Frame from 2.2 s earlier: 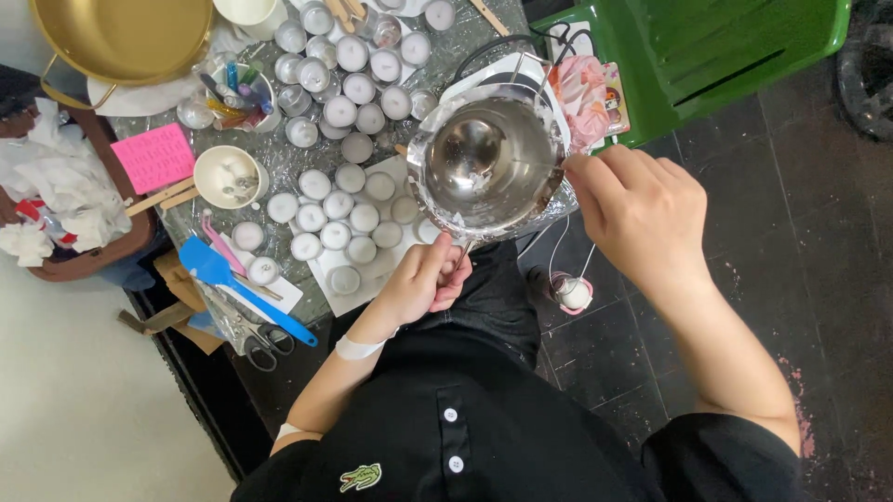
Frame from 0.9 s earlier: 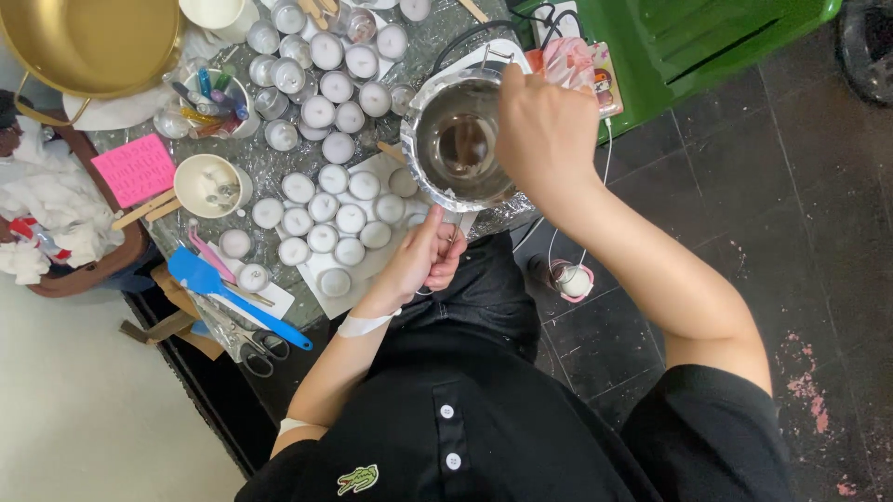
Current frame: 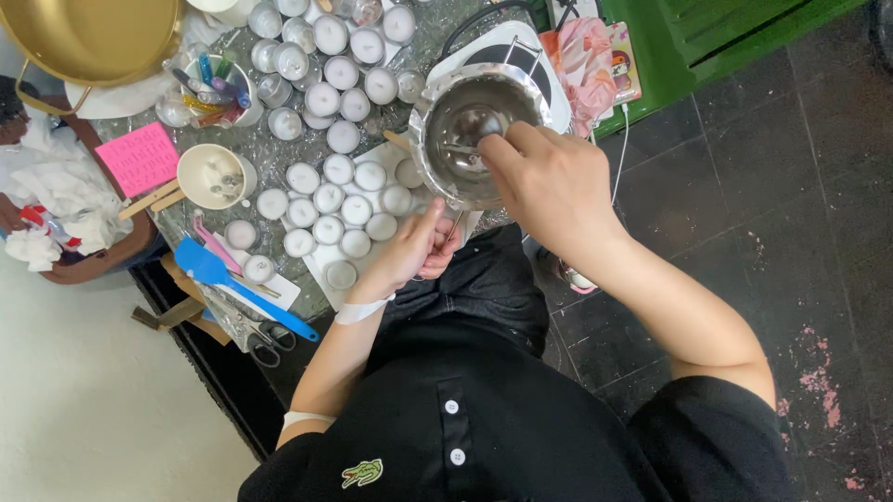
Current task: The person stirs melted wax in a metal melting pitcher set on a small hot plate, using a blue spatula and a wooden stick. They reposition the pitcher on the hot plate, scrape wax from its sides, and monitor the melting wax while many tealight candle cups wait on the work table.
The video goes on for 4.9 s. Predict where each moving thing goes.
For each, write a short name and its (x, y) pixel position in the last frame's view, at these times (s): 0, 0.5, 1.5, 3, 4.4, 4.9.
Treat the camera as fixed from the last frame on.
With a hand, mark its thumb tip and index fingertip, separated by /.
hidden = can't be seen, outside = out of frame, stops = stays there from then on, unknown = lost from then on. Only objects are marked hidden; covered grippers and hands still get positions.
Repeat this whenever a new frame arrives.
small thin metal spatula: (463, 149) (471, 165) (463, 182) (515, 156) (484, 172) (488, 178)
left hand: (438, 201)/(440, 251) (461, 211)/(463, 255) (484, 217)/(479, 237) (465, 198)/(479, 234) stops
right hand: (493, 165)/(490, 153) (489, 182)/(492, 171) (469, 210)/(471, 200) (534, 170)/(534, 151) (507, 185)/(504, 177) (511, 193)/(507, 184)

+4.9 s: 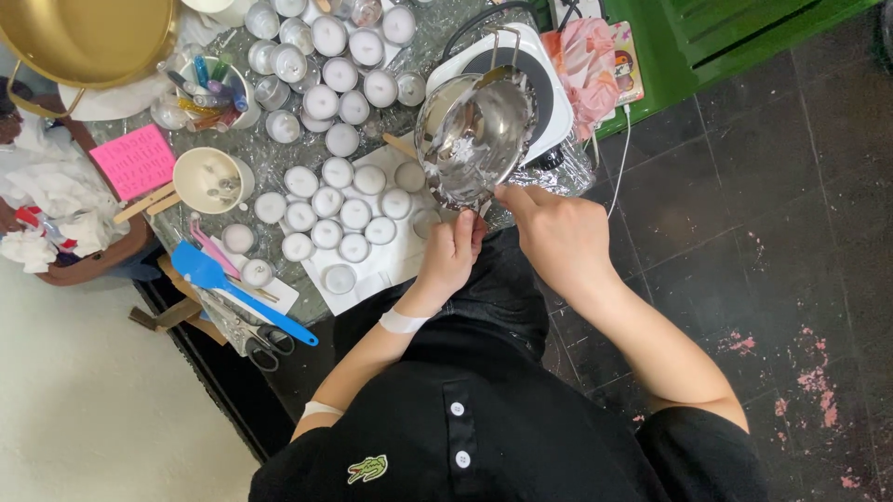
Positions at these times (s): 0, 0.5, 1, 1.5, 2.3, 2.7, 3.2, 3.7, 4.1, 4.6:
small thin metal spatula: (487, 188) (508, 162) (492, 182) (470, 177) (497, 151) (484, 153) (485, 150) (503, 155) (505, 150) (516, 138)
right hand: (510, 204)/(506, 195) (532, 170)/(524, 165) (512, 186)/(506, 179) (491, 185)/(489, 179) (521, 163)/(525, 153) (503, 165)/(515, 167) (498, 159)/(518, 167) (487, 164)/(524, 159) (507, 160)/(500, 142) (506, 157)/(517, 138)

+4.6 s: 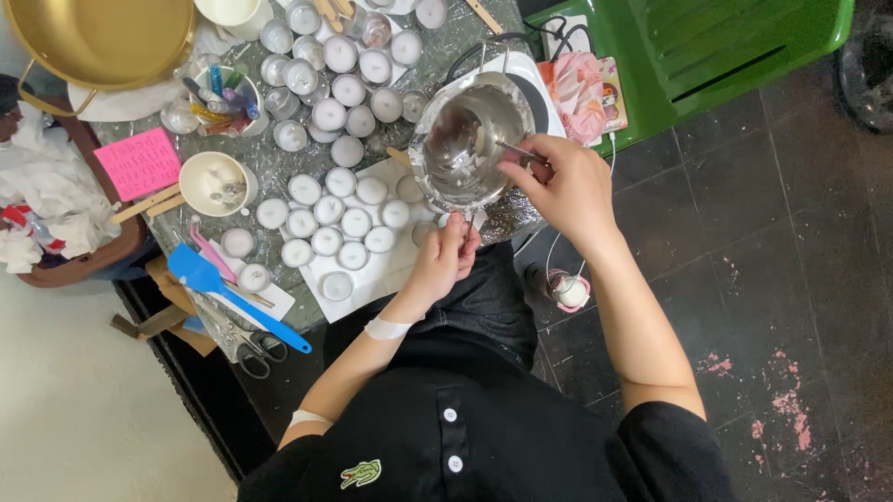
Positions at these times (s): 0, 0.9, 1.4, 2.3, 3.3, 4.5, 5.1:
small thin metal spatula: (516, 149) (525, 96) (512, 119) (512, 114) (509, 95) (515, 105) (511, 126)
right hand: (506, 167)/(517, 150) (555, 115)/(545, 111) (531, 135)/(531, 135) (548, 129)/(535, 123) (544, 125)/(531, 115) (550, 120)/(536, 114) (549, 146)/(532, 133)

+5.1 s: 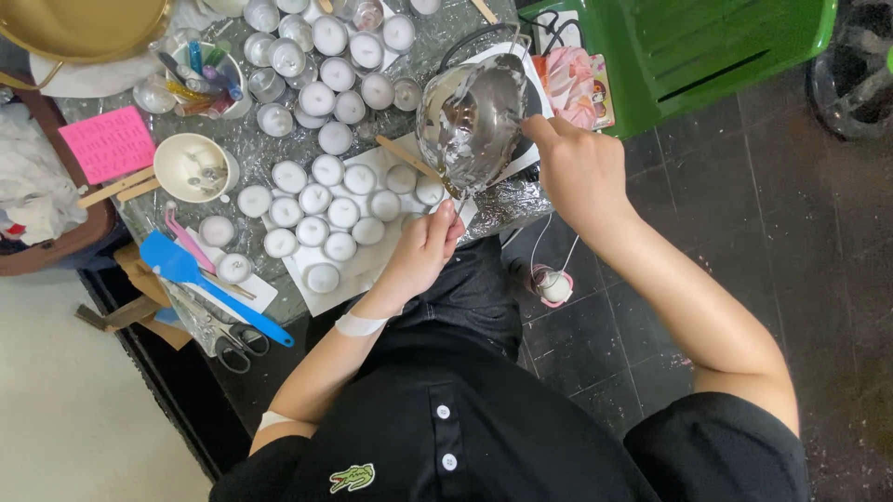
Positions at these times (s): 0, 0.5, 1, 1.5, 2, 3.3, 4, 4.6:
steel melting pitcher: (473, 123) (475, 121) (477, 122) (475, 130) (474, 128) (464, 131) (475, 133) (487, 146)
small thin metal spatula: (512, 121) (512, 125) (512, 145) (513, 142) (513, 135) (532, 138) (522, 175) (489, 197)
left hand: (447, 203)/(448, 243) (451, 203)/(451, 244) (451, 204)/(452, 246) (448, 210)/(456, 248) (443, 206)/(443, 246) (429, 204)/(435, 250) (440, 207)/(443, 252) (458, 221)/(455, 253)
right hand: (549, 143)/(533, 130) (539, 138)/(533, 132) (532, 154)/(532, 146) (502, 148)/(529, 150) (503, 138)/(535, 153) (557, 152)/(564, 146) (544, 190)/(547, 181) (512, 209)/(508, 201)

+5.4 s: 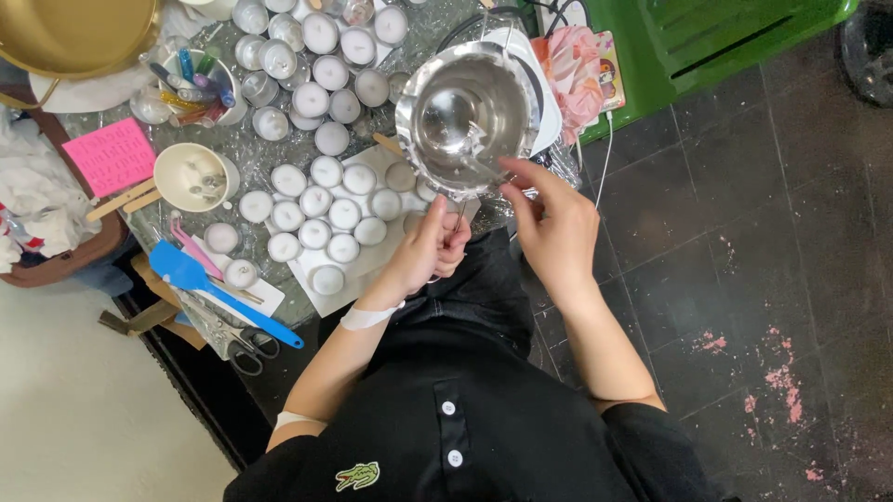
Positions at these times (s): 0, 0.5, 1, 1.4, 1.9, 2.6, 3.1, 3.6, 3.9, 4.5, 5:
steel melting pitcher: (467, 119) (470, 100) (469, 97) (472, 101) (471, 102) (466, 103) (467, 102) (465, 97) (459, 103) (462, 99) (468, 104)
small thin metal spatula: (490, 166) (510, 161) (489, 157) (509, 147) (510, 172) (514, 173) (486, 182) (476, 172) (484, 165) (491, 187) (492, 136)
left hand: (440, 199)/(451, 245) (457, 178)/(478, 224) (465, 172)/(485, 217) (463, 173)/(481, 219) (457, 173)/(471, 219) (453, 173)/(469, 221) (455, 174)/(471, 221) (452, 171)/(469, 217) (450, 174)/(470, 221) (450, 171)/(466, 216) (455, 183)/(470, 222)
right hand: (504, 186)/(505, 166) (528, 185)/(530, 180) (509, 176)/(510, 171) (536, 171)/(541, 162) (537, 178)/(539, 169) (549, 182)/(546, 174) (516, 192)/(512, 186) (507, 182)/(506, 174) (517, 172)/(515, 163) (524, 194)/(519, 187) (472, 181)/(502, 129)

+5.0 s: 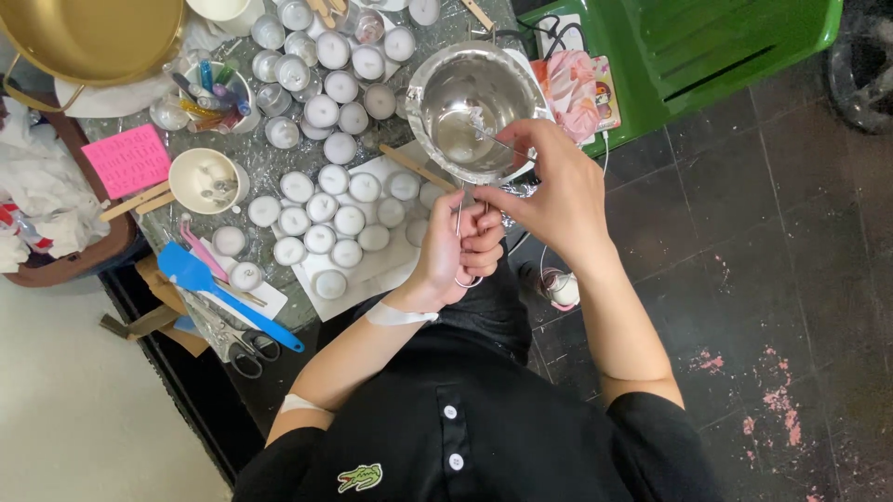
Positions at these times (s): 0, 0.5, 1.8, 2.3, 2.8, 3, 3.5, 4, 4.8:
small thin metal spatula: (500, 142) (501, 149) (507, 141) (511, 150) (525, 161) (528, 164) (522, 149) (536, 166) (503, 189)
right hand: (479, 185)/(509, 135) (518, 164)/(527, 145) (533, 153)/(531, 148) (532, 163)/(535, 158) (548, 176)/(550, 171) (554, 177)/(555, 173) (547, 161)/(551, 153) (559, 184)/(555, 182) (534, 196)/(533, 189)

